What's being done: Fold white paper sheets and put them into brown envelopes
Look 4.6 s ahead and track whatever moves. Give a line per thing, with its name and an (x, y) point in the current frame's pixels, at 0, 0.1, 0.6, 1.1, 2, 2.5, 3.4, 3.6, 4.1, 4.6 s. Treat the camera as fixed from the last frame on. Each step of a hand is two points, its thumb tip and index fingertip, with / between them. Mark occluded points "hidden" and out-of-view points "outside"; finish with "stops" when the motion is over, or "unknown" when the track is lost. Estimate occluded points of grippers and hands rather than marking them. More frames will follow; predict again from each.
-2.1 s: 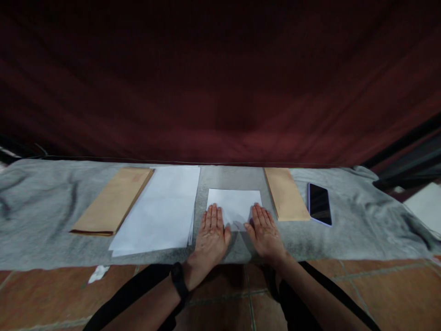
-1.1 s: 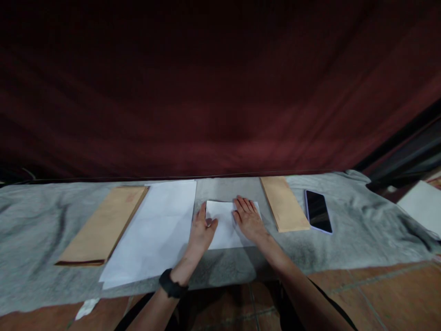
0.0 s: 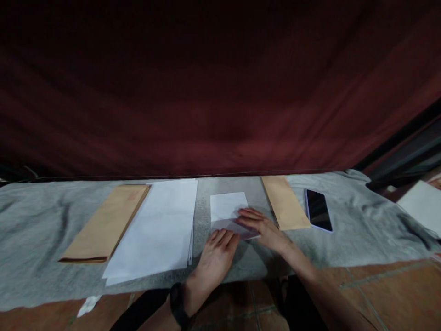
left hand: (232, 244)/(238, 242) (234, 248)/(239, 246) (224, 245)/(231, 240) (223, 225)/(224, 225) (221, 219)/(223, 212) (220, 216)/(221, 210) (220, 216)/(222, 207) (236, 220)/(234, 206) (232, 223)/(229, 207) (228, 224)/(223, 208)
right hand: (248, 232)/(235, 222) (249, 240)/(234, 230) (252, 241)/(246, 236) unknown

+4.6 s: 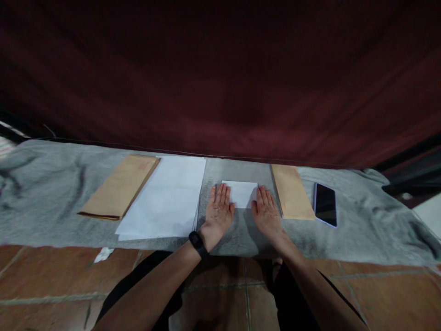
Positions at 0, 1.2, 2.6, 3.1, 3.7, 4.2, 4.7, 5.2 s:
folded white paper sheet: (240, 195) (239, 195) (240, 195) (251, 183) (238, 201) stops
left hand: (232, 204)/(229, 189) (238, 197)/(234, 183) (226, 197)/(220, 179) (237, 192)/(226, 180) (220, 197)/(222, 174) (243, 220)/(244, 202) (237, 215)/(239, 198) (236, 210)/(231, 193)
right hand: (255, 203)/(257, 189) (244, 198)/(245, 186) (238, 210)/(240, 194) (258, 189)/(256, 185) (254, 203)/(253, 193) (245, 205)/(243, 193) (244, 212)/(245, 196) (252, 209)/(255, 195)

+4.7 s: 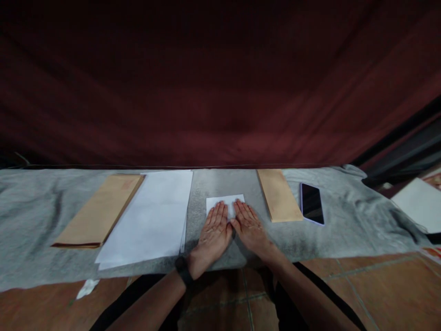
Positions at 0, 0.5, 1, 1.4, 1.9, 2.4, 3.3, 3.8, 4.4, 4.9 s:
left hand: (227, 225)/(228, 207) (225, 221)/(219, 203) (228, 226)/(230, 204) (230, 220)/(232, 204) (225, 215)/(220, 200) (214, 218)/(210, 203) (236, 238)/(237, 217) (235, 235)/(235, 217) (237, 223)/(238, 207) (236, 215)/(234, 201)
right hand: (234, 221)/(233, 204) (242, 217)/(243, 202) (241, 218)/(241, 203) (234, 214)/(231, 202) (238, 213)/(242, 199) (248, 217)/(248, 201) (245, 233)/(244, 215) (236, 228)/(234, 211) (238, 217)/(237, 203) (239, 214)/(239, 201)

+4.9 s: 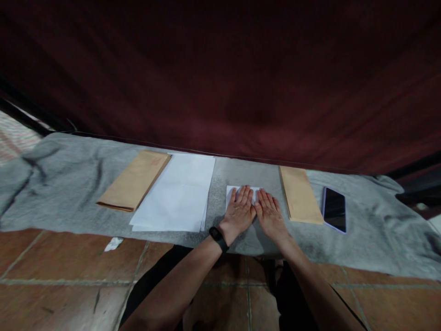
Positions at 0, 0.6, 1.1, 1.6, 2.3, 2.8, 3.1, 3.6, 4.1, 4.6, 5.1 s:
left hand: (255, 206)/(253, 193) (244, 205)/(238, 189) (242, 206)/(238, 189) (241, 206)/(233, 189) (237, 206)/(235, 190) (258, 224)/(254, 204) (257, 218)/(261, 205) (261, 210)/(265, 198) (256, 204)/(257, 191) (246, 204)/(241, 189) (241, 209)/(236, 192)
right hand: (257, 206)/(258, 193) (257, 206)/(259, 193) (247, 206)/(246, 193) (252, 204)/(256, 190) (263, 209)/(265, 195) (267, 208)/(266, 195) (264, 219)/(260, 206) stops

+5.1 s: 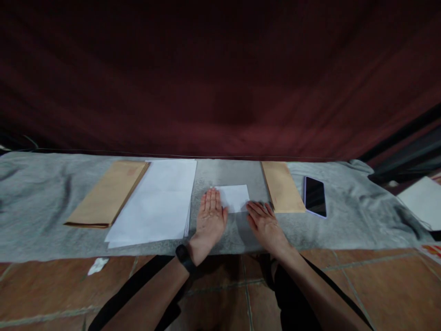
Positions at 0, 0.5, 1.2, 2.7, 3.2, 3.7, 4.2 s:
left hand: (225, 209)/(219, 193) (240, 225)/(237, 205) (226, 218)/(219, 202) (232, 209)/(231, 194) (231, 210)/(221, 193) (223, 213)/(213, 196) (235, 225)/(229, 203)
right hand: (249, 216)/(245, 207) (239, 222)/(239, 204) (245, 223)/(247, 205) (232, 204)/(234, 190) (238, 203)/(243, 188) (247, 204)/(248, 190) (250, 201)/(249, 187)

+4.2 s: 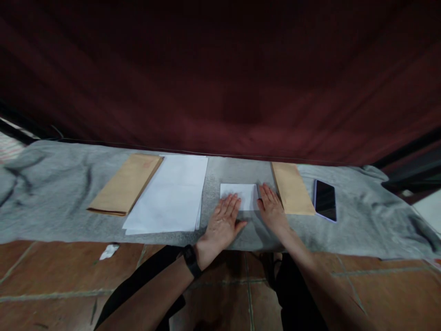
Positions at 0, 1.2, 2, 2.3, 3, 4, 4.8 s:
left hand: (244, 222)/(239, 200) (225, 211)/(233, 205) (229, 202)/(222, 184) unknown
right hand: (259, 200)/(259, 186) (242, 212)/(244, 196) (256, 196)/(254, 194) (256, 200)/(256, 200) (254, 206)/(255, 208) (255, 203)/(258, 207) (244, 214)/(245, 196)

